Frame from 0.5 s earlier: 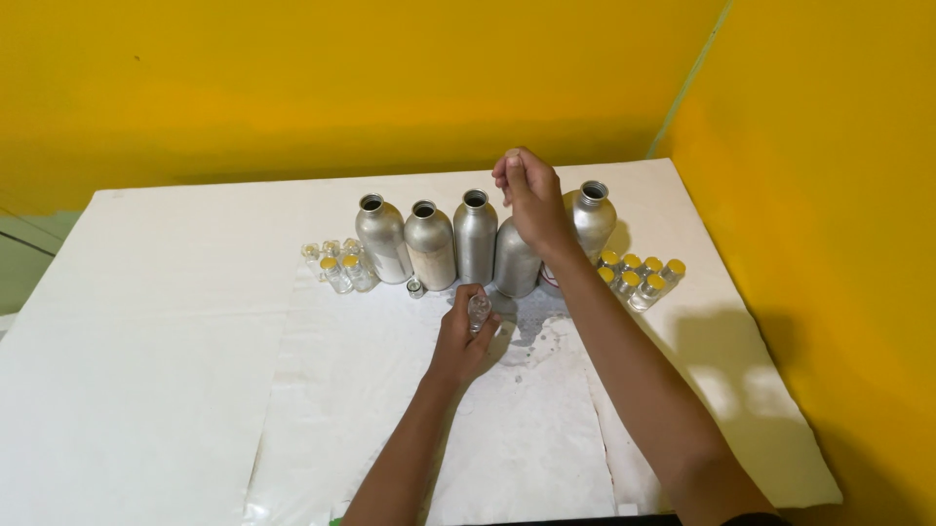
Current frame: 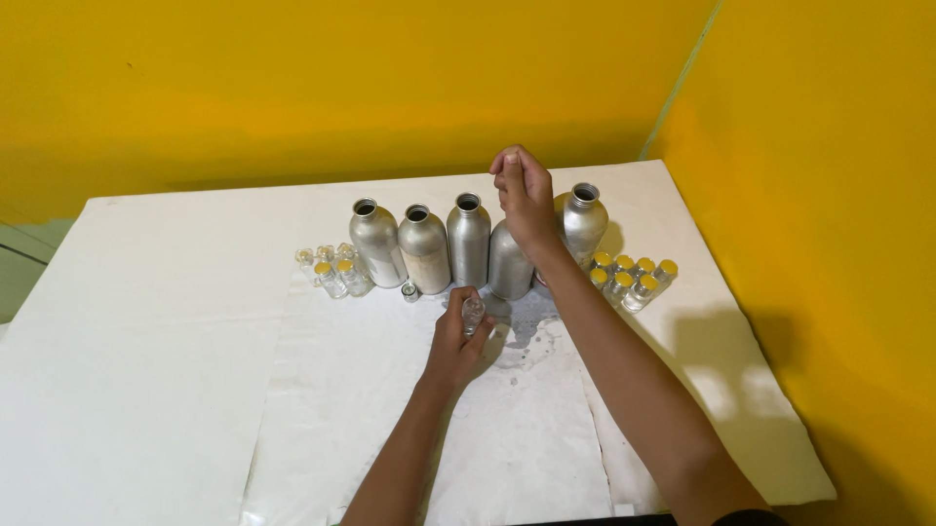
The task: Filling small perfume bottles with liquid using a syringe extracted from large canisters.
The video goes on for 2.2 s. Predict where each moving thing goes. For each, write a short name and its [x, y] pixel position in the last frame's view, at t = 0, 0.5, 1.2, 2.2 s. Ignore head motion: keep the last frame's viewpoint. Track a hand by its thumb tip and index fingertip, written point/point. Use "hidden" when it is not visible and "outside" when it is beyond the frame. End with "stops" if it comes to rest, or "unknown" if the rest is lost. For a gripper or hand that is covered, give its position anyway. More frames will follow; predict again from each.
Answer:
clear plastic syringe: [510, 168] [514, 164] [511, 162] [589, 238]
right hand: [512, 152]/[495, 173] [515, 149]/[499, 169] [510, 146]/[496, 168] [652, 226]/[594, 254]

